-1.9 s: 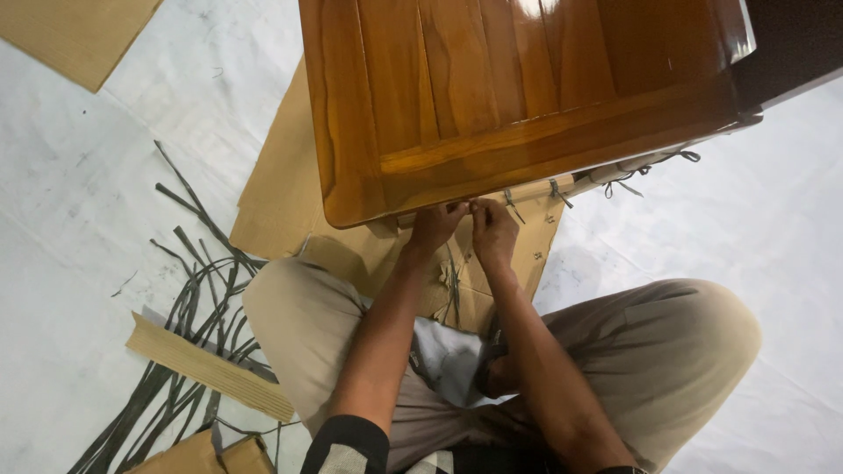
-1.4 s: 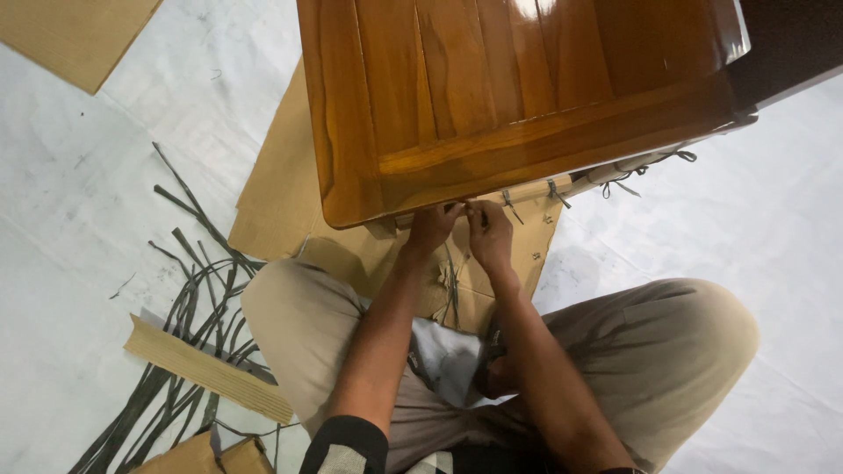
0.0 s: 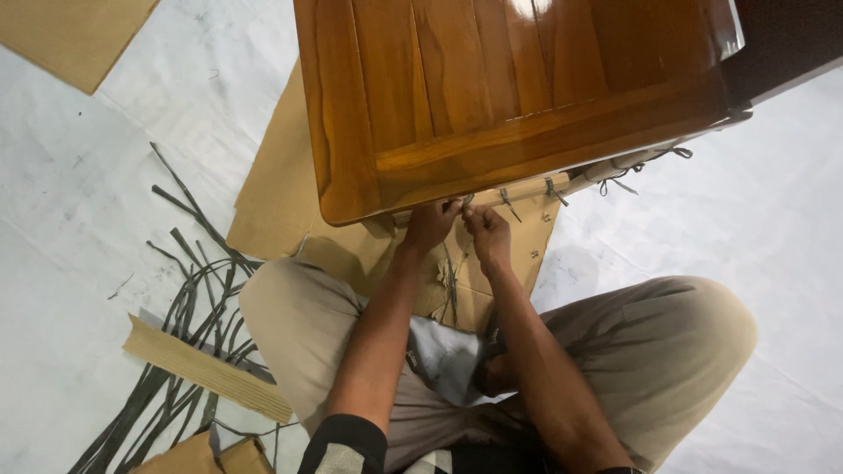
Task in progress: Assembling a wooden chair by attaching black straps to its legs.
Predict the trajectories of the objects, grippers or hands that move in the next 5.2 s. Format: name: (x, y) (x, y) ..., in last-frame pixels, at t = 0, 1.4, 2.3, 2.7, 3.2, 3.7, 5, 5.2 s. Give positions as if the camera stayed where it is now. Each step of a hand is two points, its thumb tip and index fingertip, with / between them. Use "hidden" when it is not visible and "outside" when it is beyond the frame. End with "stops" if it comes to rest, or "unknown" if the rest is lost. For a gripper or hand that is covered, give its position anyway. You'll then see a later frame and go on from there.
black strap: (452, 287) (452, 287) (452, 287) (453, 291) (421, 303) (416, 331) (413, 300) (415, 285)
left hand: (464, 201)/(454, 208) (467, 206)/(461, 204) (460, 210)/(465, 196) (444, 240)/(457, 227) (417, 303)/(418, 295) (418, 279)/(417, 281) (416, 238)/(412, 218) (424, 233)/(413, 218)
right hand: (468, 212)/(467, 212) (474, 229)/(473, 237) (471, 264)/(473, 274) (453, 291)/(451, 279) (426, 301)/(433, 298) (420, 301)/(424, 289) (426, 244)/(424, 243) (417, 238)/(417, 235)

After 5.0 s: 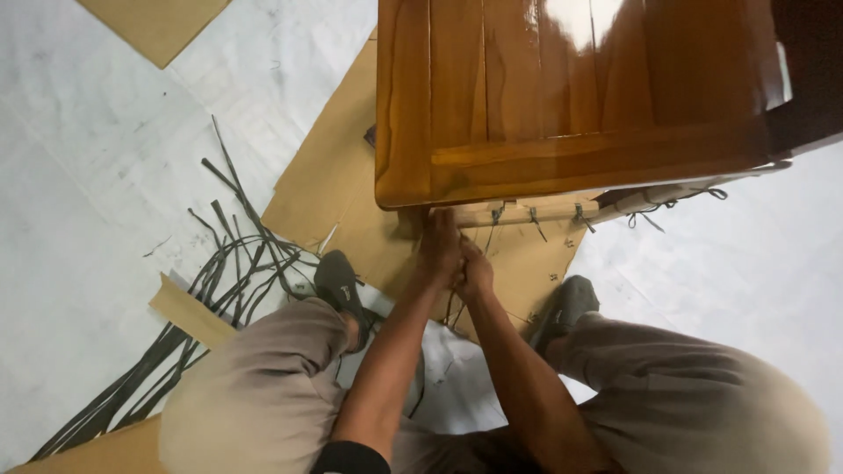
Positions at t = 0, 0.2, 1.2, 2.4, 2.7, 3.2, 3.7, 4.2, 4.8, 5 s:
black strap: (456, 287) (459, 274) (450, 251) (461, 221) (456, 220) (458, 218) (455, 219) (454, 219) (443, 216) (437, 213)
left hand: (454, 234)/(452, 215) (460, 231)/(451, 215) (456, 232)/(448, 226) (454, 222)/(453, 207) (471, 242)/(451, 214) (463, 231)/(455, 219) (453, 217)/(455, 217) (452, 218)/(458, 214) (448, 216)/(449, 215) (442, 221)/(448, 216)
right hand: (462, 241)/(460, 240) (456, 234)/(455, 231) (459, 251)/(455, 242) (483, 190)/(476, 200) (493, 226)/(478, 239) (448, 240)/(455, 229) (460, 242)/(451, 239) (460, 233)/(454, 231) (460, 217)/(457, 213) (455, 217)/(451, 220)

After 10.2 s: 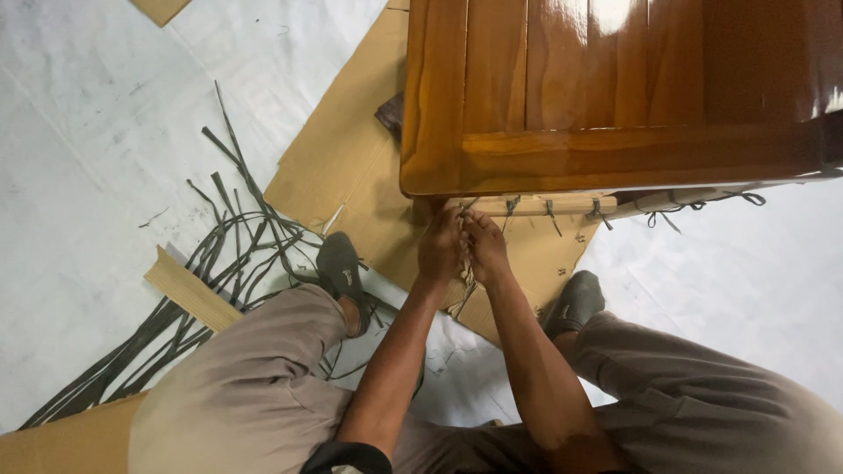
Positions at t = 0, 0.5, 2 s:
right hand: (466, 217)/(465, 214) (468, 225)/(467, 228) (484, 230)/(476, 238)

